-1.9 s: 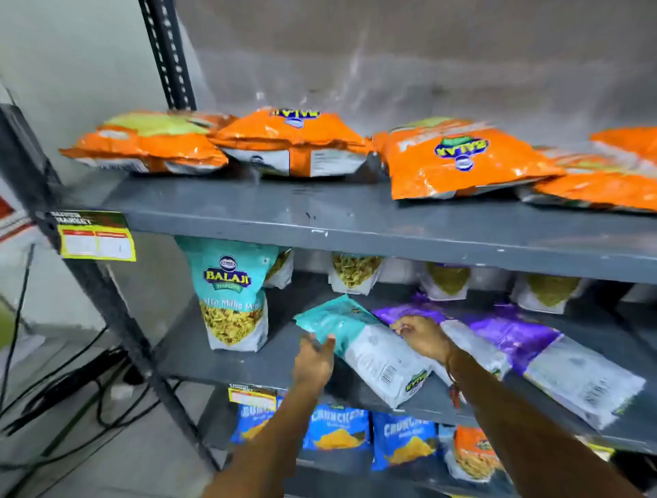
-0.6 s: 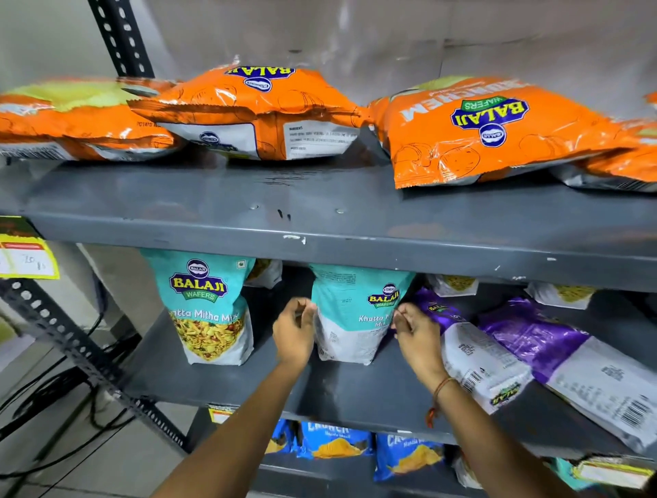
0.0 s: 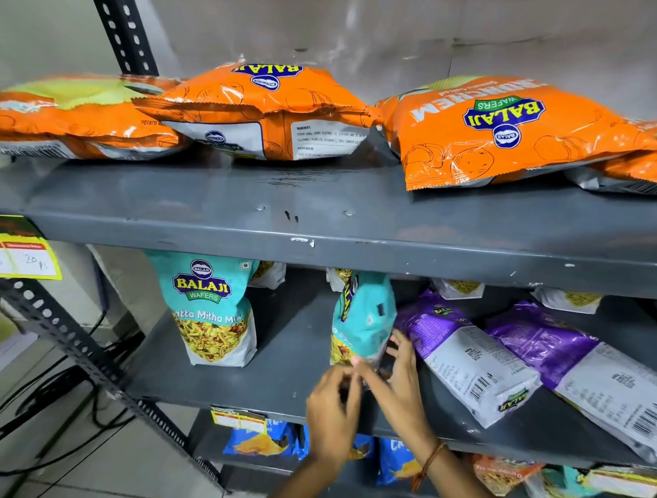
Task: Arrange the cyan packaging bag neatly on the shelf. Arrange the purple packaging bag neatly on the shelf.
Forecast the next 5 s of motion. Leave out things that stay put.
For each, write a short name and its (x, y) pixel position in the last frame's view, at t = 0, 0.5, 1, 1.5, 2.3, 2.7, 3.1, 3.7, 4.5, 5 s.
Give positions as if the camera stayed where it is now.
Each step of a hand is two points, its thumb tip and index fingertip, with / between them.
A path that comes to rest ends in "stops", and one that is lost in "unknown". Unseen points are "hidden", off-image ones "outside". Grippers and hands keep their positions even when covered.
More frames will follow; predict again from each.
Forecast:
purple Aloo Sev pouch: (465, 357) (465, 357) (465, 357) (469, 356) (495, 330) (496, 335) (527, 350) (499, 343) (516, 341) (516, 341)
purple Aloo Sev pouch: (583, 373) (583, 373) (583, 373) (583, 373) (583, 373) (583, 373) (583, 373) (583, 373) (565, 375) (607, 361)
left hand: (356, 373)/(358, 377) (321, 300)/(324, 290) (320, 320)/(316, 311) (438, 375)/(437, 379) (446, 326)/(446, 321) (447, 338)/(455, 342) (532, 412)/(537, 403) (452, 339)/(456, 328) (575, 388)/(579, 407) (600, 353)/(616, 347)
right hand: (353, 363)/(382, 330) (389, 339)/(385, 322) (396, 327)/(392, 313) (515, 358)/(512, 357) (544, 330)/(537, 328) (545, 352)/(541, 343) (527, 396)/(536, 363) (539, 358)/(532, 361) (625, 363)/(620, 370) outside

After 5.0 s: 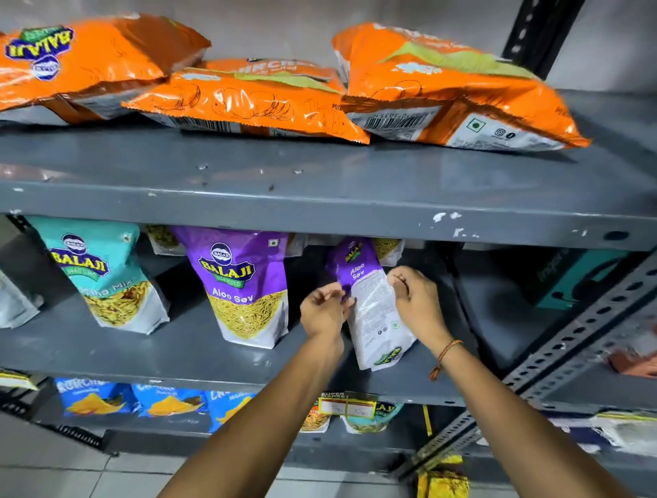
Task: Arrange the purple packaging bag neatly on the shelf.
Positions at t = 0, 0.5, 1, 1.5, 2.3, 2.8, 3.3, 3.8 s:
purple Aloo Sev pouch: (372, 305) (365, 303) (376, 288) (405, 290) (388, 283) (389, 295) stops
left hand: (338, 296)/(342, 290) (342, 302)/(357, 313) (339, 283)/(345, 271) (359, 286)/(360, 279) (354, 309)/(366, 309) (352, 296)/(366, 289) (365, 332)/(366, 317) (355, 301)/(349, 291)
right hand: (397, 282)/(390, 286) (391, 281)/(385, 283) (424, 280)/(417, 280) (437, 304)/(434, 296) (376, 324)/(401, 293) (364, 332)/(396, 297) (382, 336)/(404, 304) (421, 305)/(413, 295)

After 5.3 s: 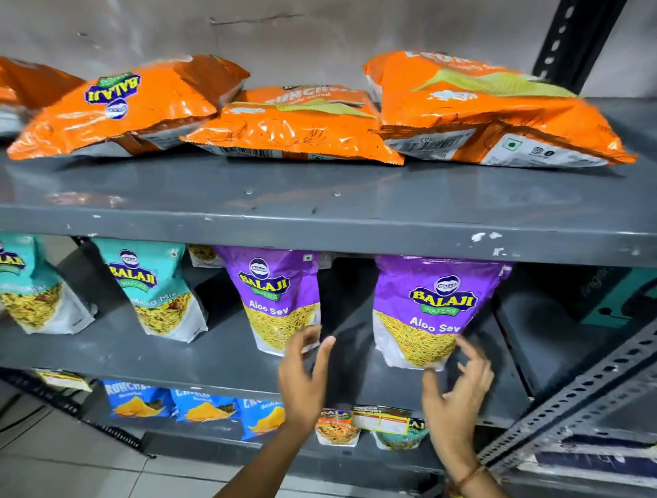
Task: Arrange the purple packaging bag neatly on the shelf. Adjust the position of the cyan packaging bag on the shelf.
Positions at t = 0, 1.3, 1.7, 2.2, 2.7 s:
cyan Balaji snack pouch: (154, 289) (154, 289) (168, 297) (146, 297) (154, 298)
left hand: (329, 338)/(320, 329) (167, 327)/(145, 314) (149, 327)/(149, 297) (112, 330)/(119, 297) (18, 319)/(12, 293)
right hand: (432, 367)/(454, 339) (211, 344)/(240, 310) (170, 340)/(191, 309) (129, 334)/(180, 299) (42, 328)/(69, 293)

